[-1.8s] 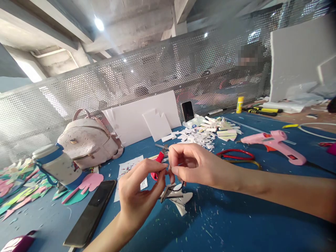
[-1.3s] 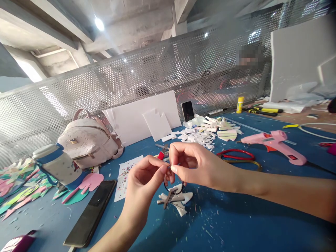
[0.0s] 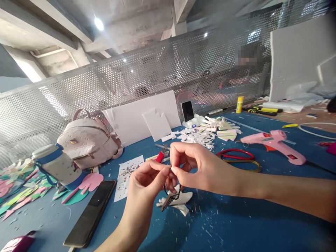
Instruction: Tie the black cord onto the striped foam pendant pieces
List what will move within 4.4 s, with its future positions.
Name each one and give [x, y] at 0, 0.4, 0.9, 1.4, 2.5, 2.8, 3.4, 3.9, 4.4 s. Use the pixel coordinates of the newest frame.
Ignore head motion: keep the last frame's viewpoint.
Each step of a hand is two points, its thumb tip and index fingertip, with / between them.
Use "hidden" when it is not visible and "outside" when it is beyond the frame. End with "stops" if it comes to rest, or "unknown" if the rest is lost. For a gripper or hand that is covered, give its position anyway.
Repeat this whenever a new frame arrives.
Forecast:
black cord with striped foam pendant: [170, 197] [171, 197] [171, 197] [171, 198] [170, 198] [170, 198] [171, 191] stops
left hand: [173, 166]/[172, 175] [174, 167]/[172, 175] [173, 168]/[172, 176] [172, 167]/[171, 175] [171, 167]/[171, 175] [173, 167]/[171, 176] [170, 169]/[173, 173] [165, 169]/[173, 170] [164, 161]/[168, 161]
right hand: [173, 176]/[178, 169] [173, 177]/[179, 168] [173, 176]/[179, 169] [172, 175]/[178, 169] [173, 176]/[180, 169] [172, 175]/[179, 169] [168, 174]/[176, 167] [166, 170]/[172, 166] [169, 164]/[173, 165]

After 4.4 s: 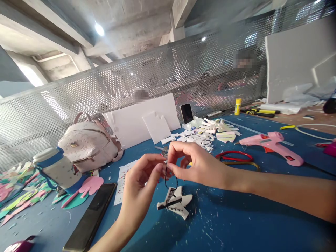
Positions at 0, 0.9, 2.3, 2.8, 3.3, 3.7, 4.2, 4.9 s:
black cord with striped foam pendant: [170, 192] [165, 190] [163, 197] [162, 196] [161, 197] [164, 198] [167, 191] [171, 186]
pink hot glue gun: [270, 143] [270, 143] [270, 143] [264, 137] [253, 129] [213, 146] [196, 146] [185, 150]
left hand: [164, 164]/[167, 163] [160, 159]/[161, 165] [165, 170]/[165, 176] [164, 172]/[164, 180] [165, 171]/[164, 179] [169, 173]/[167, 180] [170, 171]/[171, 177] [170, 166]/[171, 172]
right hand: [168, 167]/[172, 167] [162, 167]/[165, 164] unknown

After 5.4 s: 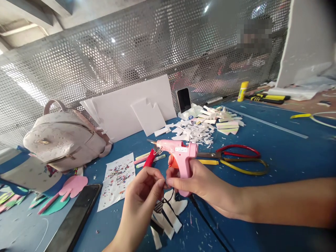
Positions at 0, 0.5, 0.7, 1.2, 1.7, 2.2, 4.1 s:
black cord with striped foam pendant: [162, 202] [162, 200] [162, 200] [161, 200] [160, 201] [153, 198] [155, 198]
pink hot glue gun: [181, 155] [181, 152] [180, 153] [180, 153] [180, 153] [197, 150] hidden
left hand: [164, 177]/[164, 183] [168, 183]/[163, 175] [165, 180]/[165, 177] [164, 178]/[164, 180] [164, 175]/[164, 181] [156, 171]/[157, 175] [160, 173]/[163, 177]
right hand: [165, 181]/[169, 177] [167, 179]/[170, 175] [167, 179]/[171, 176] [166, 179]/[170, 175] [164, 178]/[169, 175] [193, 152]/[191, 171] unknown

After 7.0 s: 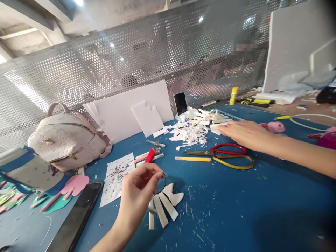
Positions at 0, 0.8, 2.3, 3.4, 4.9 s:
right hand: [234, 133]/[228, 136] [230, 129]/[219, 132] [185, 173]/[182, 175] [181, 166]/[194, 174] [161, 179]/[163, 178]

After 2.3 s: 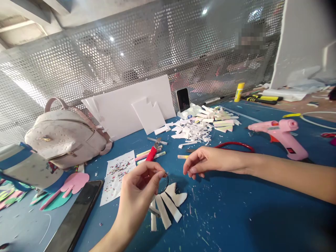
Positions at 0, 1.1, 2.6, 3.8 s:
right hand: [190, 174]/[186, 175] [185, 166]/[200, 175] [165, 180]/[166, 178] [169, 174]/[172, 175]

